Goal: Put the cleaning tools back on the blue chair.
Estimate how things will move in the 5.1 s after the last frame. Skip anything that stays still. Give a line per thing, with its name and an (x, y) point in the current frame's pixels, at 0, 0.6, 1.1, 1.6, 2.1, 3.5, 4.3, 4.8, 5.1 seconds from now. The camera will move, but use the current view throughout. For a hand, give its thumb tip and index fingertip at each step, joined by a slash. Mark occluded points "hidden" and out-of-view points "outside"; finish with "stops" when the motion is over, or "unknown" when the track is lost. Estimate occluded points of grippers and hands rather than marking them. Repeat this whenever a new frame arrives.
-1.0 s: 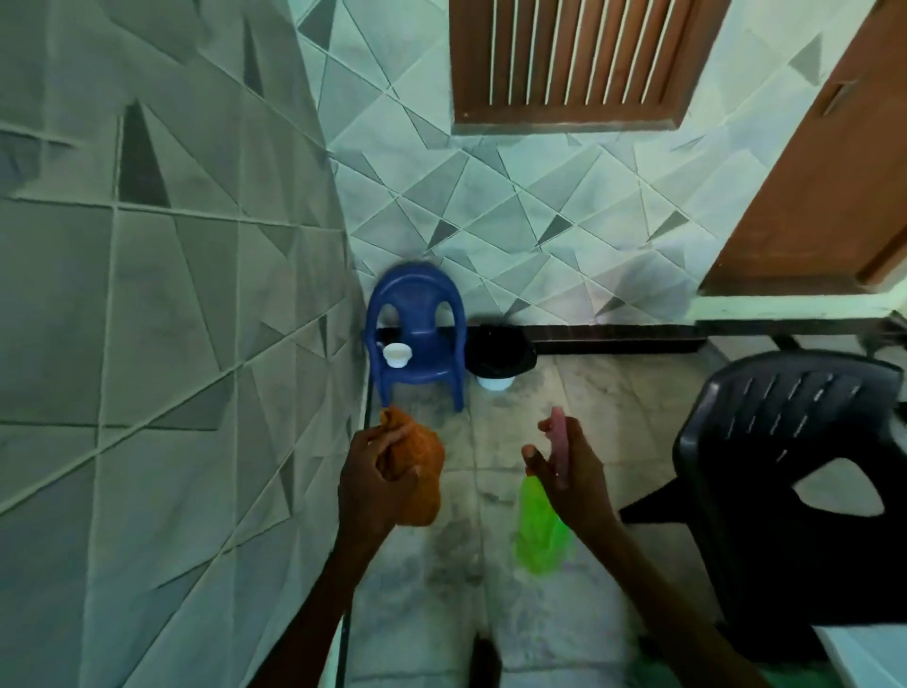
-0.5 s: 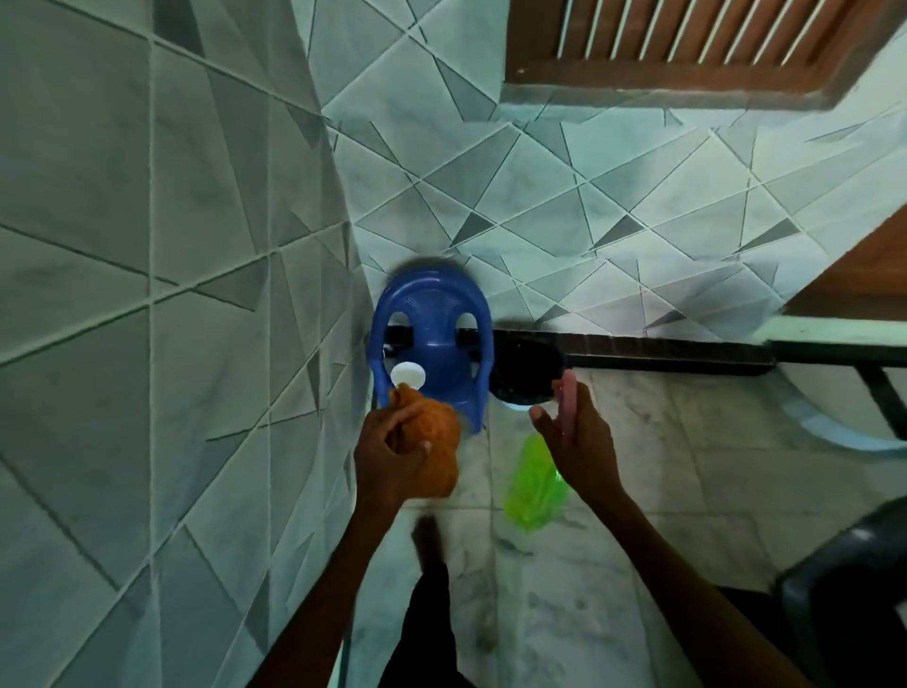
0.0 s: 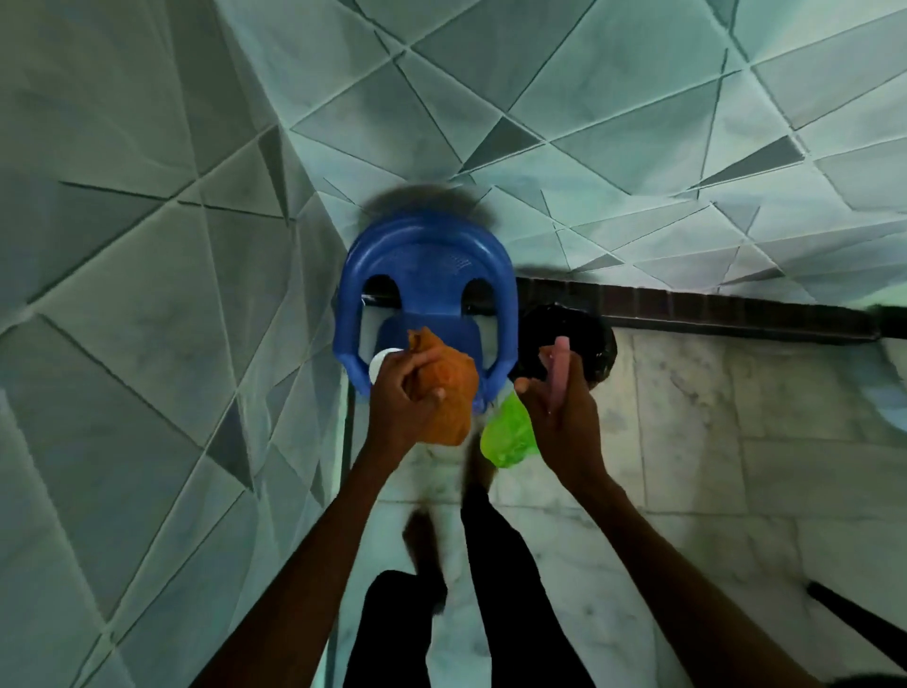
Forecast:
orange cloth: (445, 387) (456, 324) (453, 338) (454, 336) (452, 329) (437, 344) stops
green spray bottle with pink trigger: (522, 417) (482, 359) (467, 340) (475, 344) (479, 343) (395, 304) (411, 311) stops
left hand: (446, 391)/(440, 354) (455, 330)/(452, 309) (444, 338)/(439, 325) (452, 338)/(444, 320) (464, 341)/(459, 332) (355, 322)/(338, 292) (381, 364)/(377, 346) stops
right hand: (518, 377)/(549, 345) (483, 343)/(496, 322) (464, 312)/(478, 300) (472, 316)/(487, 308) (480, 313)/(494, 303) (376, 299)/(404, 272) (405, 321)/(423, 296) (404, 326)/(421, 295) (407, 334)/(428, 293)

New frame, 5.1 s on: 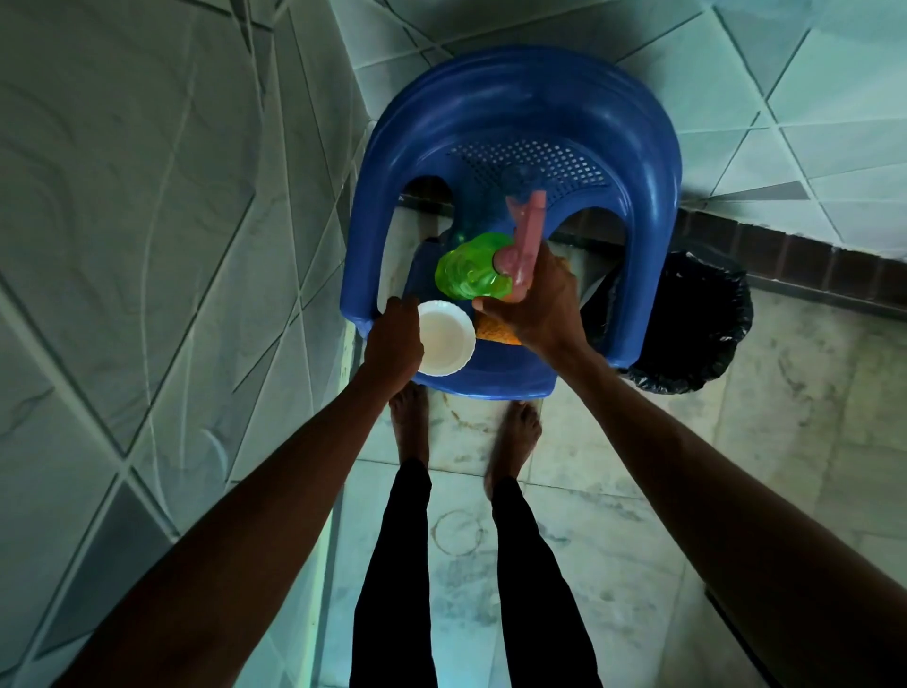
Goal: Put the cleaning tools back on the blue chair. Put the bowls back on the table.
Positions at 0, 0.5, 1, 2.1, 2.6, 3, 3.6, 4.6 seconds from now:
white bowl: (439, 338) (449, 351) (615, 500) hidden hidden hidden outside outside
left hand: (411, 332)/(411, 299) (416, 353)/(420, 325) (540, 488)/(567, 397) unknown
right hand: (475, 303)/(518, 230) (470, 353)/(481, 349) (689, 557)/(691, 516) unknown

